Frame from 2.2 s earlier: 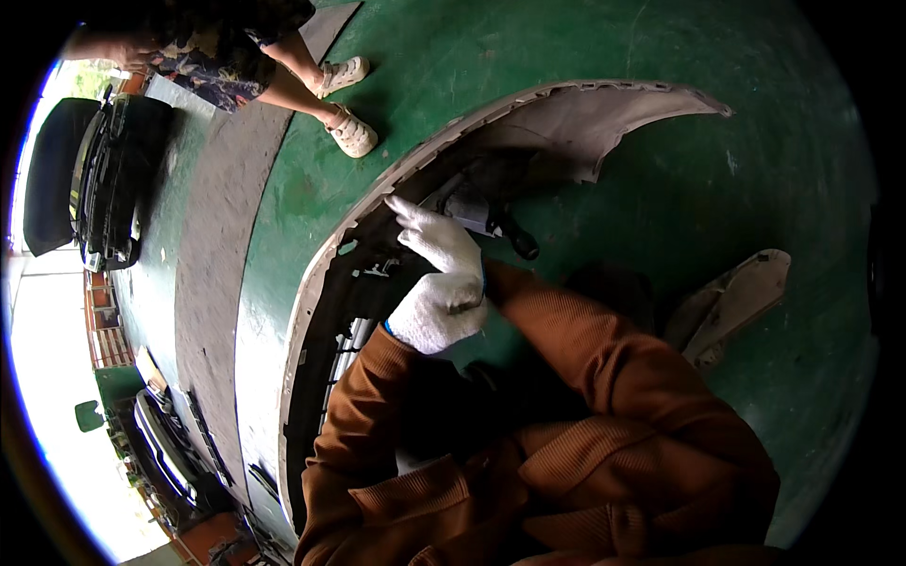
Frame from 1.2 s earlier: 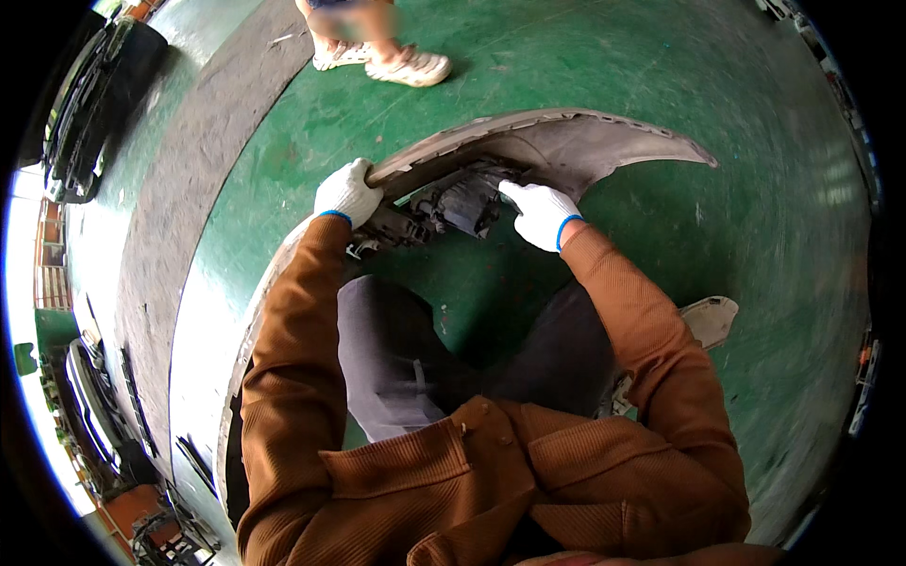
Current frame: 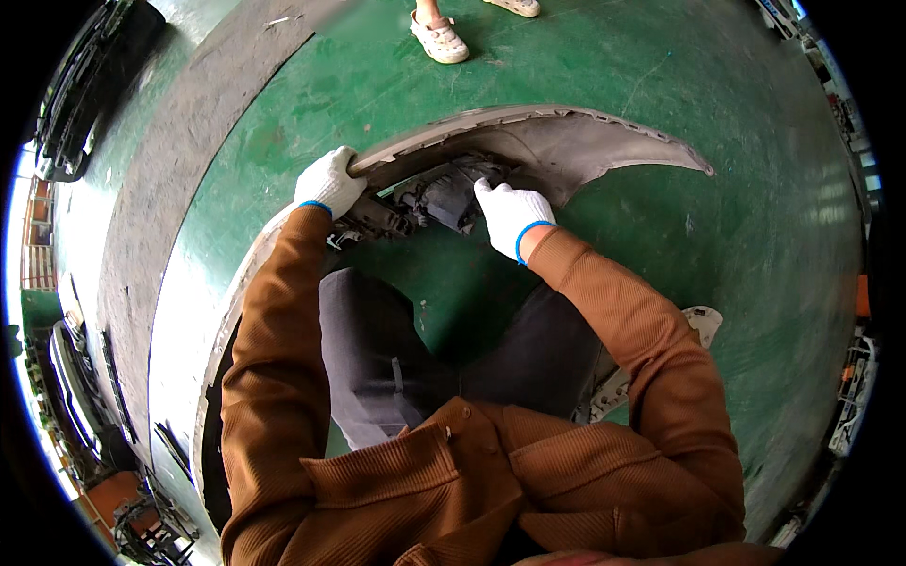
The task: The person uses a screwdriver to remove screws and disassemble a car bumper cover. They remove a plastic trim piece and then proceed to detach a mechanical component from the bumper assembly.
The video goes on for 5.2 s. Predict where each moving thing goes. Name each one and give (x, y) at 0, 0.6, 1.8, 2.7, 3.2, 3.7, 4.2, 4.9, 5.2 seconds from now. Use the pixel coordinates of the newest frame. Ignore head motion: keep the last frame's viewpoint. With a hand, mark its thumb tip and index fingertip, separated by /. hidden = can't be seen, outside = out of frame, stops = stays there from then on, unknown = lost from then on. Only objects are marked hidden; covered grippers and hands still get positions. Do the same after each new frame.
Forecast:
beige car bumper cover: (351, 219) (348, 228) (286, 245) (283, 241) (343, 227) (331, 226) (312, 237) (312, 239) (303, 250)
green and black screwdriver: (481, 187) (474, 211) (485, 175) (468, 200) (510, 203) (554, 200) (548, 214) (553, 213) (553, 198)
left hand: (361, 178)/(352, 158) (362, 180)/(354, 159) (367, 172)/(362, 158) (367, 174)/(358, 157) (361, 176)/(354, 154) (346, 178)/(345, 157) (334, 181)/(337, 159) stops
right hand: (497, 212)/(488, 182) (482, 244)/(480, 203) (496, 191)/(498, 173) (465, 216)/(473, 199) (510, 229)/(522, 200) (553, 222)/(547, 200) (546, 238)/(541, 219) (558, 235)/(549, 219) (550, 217)/(542, 201)

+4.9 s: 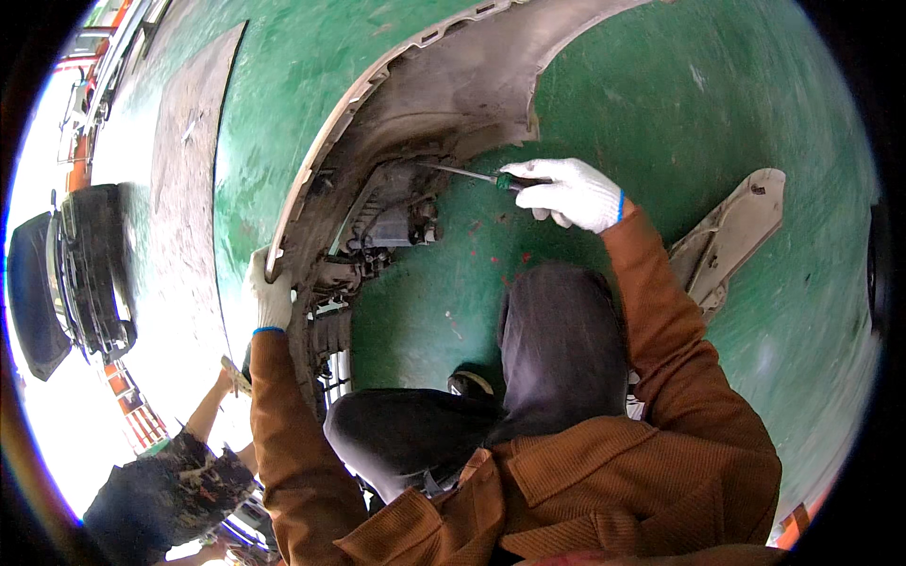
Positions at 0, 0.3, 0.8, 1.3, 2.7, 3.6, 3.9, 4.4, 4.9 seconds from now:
beige car bumper cover: (309, 318) (311, 332) (312, 340) (312, 343) (334, 309) (333, 313) stops
green and black screwdriver: (497, 180) (487, 159) (484, 144) (486, 142) (482, 154) (490, 167) (491, 165) (489, 155) (464, 152)
left hand: (282, 273)/(275, 253) (279, 273)/(274, 245) (274, 274)/(267, 248) (281, 271)/(267, 252) (299, 209)/(299, 181) (304, 210)/(293, 177) (301, 210)/(296, 180) (305, 205)/(299, 179) (309, 208)/(303, 177)
right hand: (524, 198)/(510, 178) (508, 177)/(493, 159) (500, 153)/(487, 137) (503, 147)/(491, 136) (504, 174)/(485, 152) (503, 181)/(495, 175) (507, 180)/(493, 170) (518, 174)/(495, 144) (504, 170)/(475, 143)

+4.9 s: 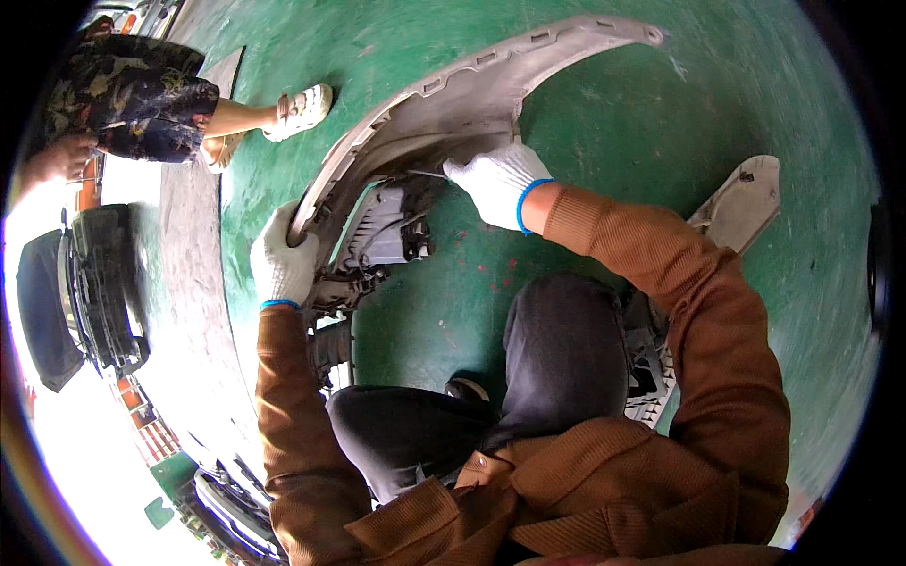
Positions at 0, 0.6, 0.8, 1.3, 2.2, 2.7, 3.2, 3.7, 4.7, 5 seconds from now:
beige car bumper cover: (320, 325) (323, 359) (316, 372) (302, 353) (312, 335) stops
green and black screwdriver: (444, 174) (509, 189) (527, 233) (521, 214) (639, 279) (620, 292) (642, 253) (691, 130) hidden hidden
black plastic trim frame: hidden hidden hidden hidden (345, 222) (352, 210) (270, 231) (131, 179) (615, 38) (755, 150)
left hand: (306, 233)/(299, 205) (289, 222)/(284, 195) (263, 223)/(262, 193) (284, 220)/(277, 193) (309, 275)/(303, 277) (321, 285)/(318, 289) (215, 250)/(215, 252) (130, 312)/(126, 292) (319, 417)/(291, 357) (218, 456)/(222, 441)
right hand: (482, 190)/(455, 165) (525, 214)/(518, 183) (534, 255)/(532, 227) (536, 238)/(545, 233) (718, 188)/(707, 186) (715, 231)/(713, 226) (659, 303)/(665, 300) (584, 155)/(589, 134) (661, 51)/(636, 55) (782, 214)/(777, 202)

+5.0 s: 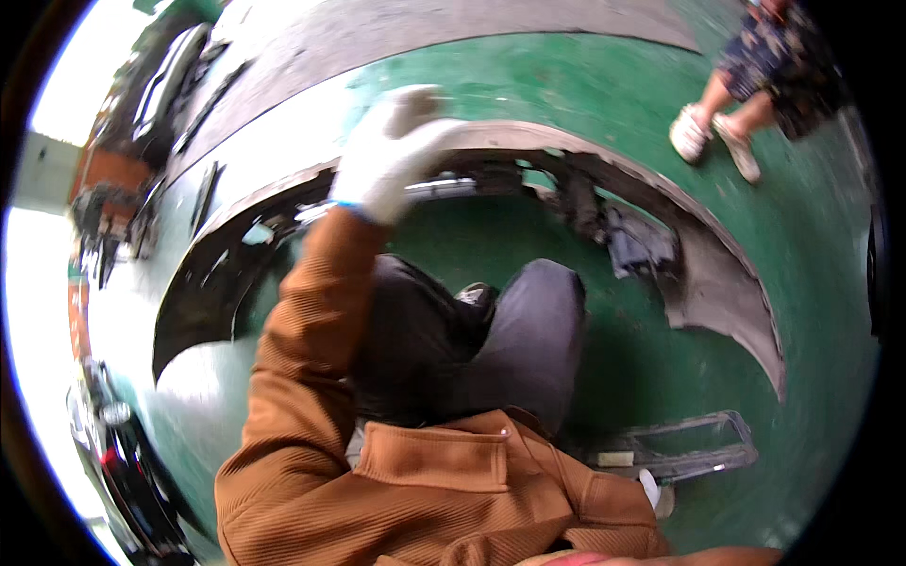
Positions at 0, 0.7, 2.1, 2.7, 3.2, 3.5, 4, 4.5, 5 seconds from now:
beige car bumper cover: (446, 164) (444, 157) (427, 171) (416, 171) (408, 179) stops
green and black screwdriver: hidden hidden (554, 297) (514, 291) (523, 293) hidden hidden hidden hidden
black plastic trim frame: (672, 449) (598, 496) hidden hidden hidden hidden hidden hidden hidden
left hand: (458, 125)/(433, 98) (362, 148)/(363, 137) (394, 113)/(399, 104) (406, 107)/(402, 99) (403, 202)/(388, 174) (406, 200)/(390, 173) (463, 187)/(456, 171) (473, 174)/(459, 162) (470, 169)/(460, 158)
right hand: (643, 472)/(647, 468) (606, 513)/(603, 518) (540, 310)/(554, 311) (511, 300)/(520, 289) (516, 299)/(523, 290) (522, 292)/(529, 282) (523, 286)/(526, 280) stops

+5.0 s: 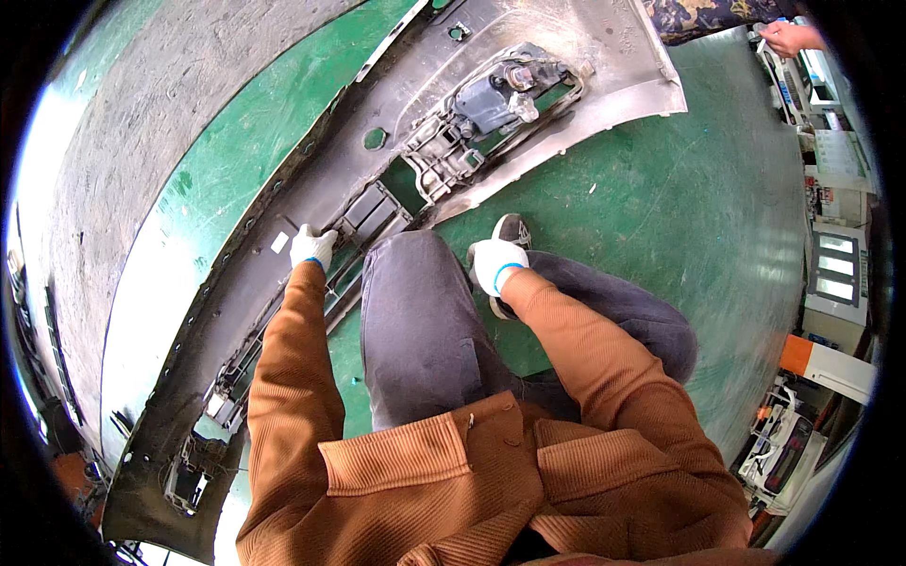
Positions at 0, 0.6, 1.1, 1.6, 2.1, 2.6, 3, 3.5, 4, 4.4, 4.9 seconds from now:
green and black screwdriver: hidden hidden hidden hidden hidden hidden hidden (393, 240) (384, 242) (379, 241) (373, 237)
left hand: (332, 233)/(316, 237) (333, 235)/(317, 238) (334, 235)/(315, 238) (332, 234)/(319, 237) (330, 233)/(318, 237) (325, 231)/(314, 238) (300, 285)/(279, 282) stops
right hand: (478, 260)/(475, 263) (474, 262)/(473, 260) (477, 260)/(475, 260) (477, 259)/(475, 259) (475, 260)/(475, 259) (477, 264)/(476, 259) (491, 270)/(483, 255) (411, 254)/(399, 230) (403, 254)/(393, 229) (398, 252)/(388, 230) (391, 247)/(382, 229)

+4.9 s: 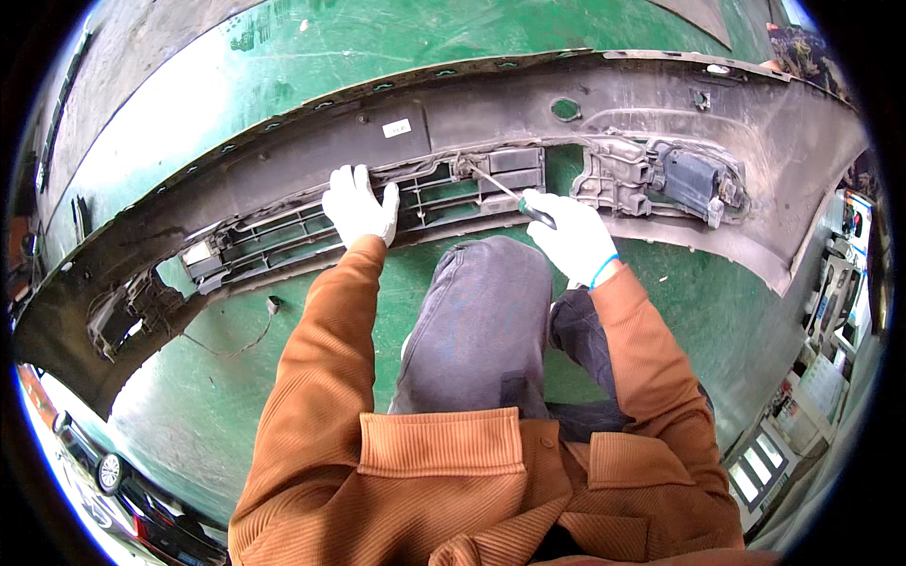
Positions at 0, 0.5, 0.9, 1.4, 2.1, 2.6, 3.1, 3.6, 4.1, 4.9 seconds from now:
green and black screwdriver: (518, 201) (513, 193) (513, 195) (527, 209) (528, 234) (480, 249) (485, 249) (461, 246) (515, 243) (507, 296)
right hand: (533, 226)/(531, 200) (525, 210)/(522, 196) (528, 214)/(525, 185) (539, 235)/(538, 203) (536, 264)/(541, 246) (510, 309)/(510, 314) (505, 309)/(512, 308) (503, 299)/(506, 302) (517, 267)/(525, 260) (510, 307)/(510, 296)

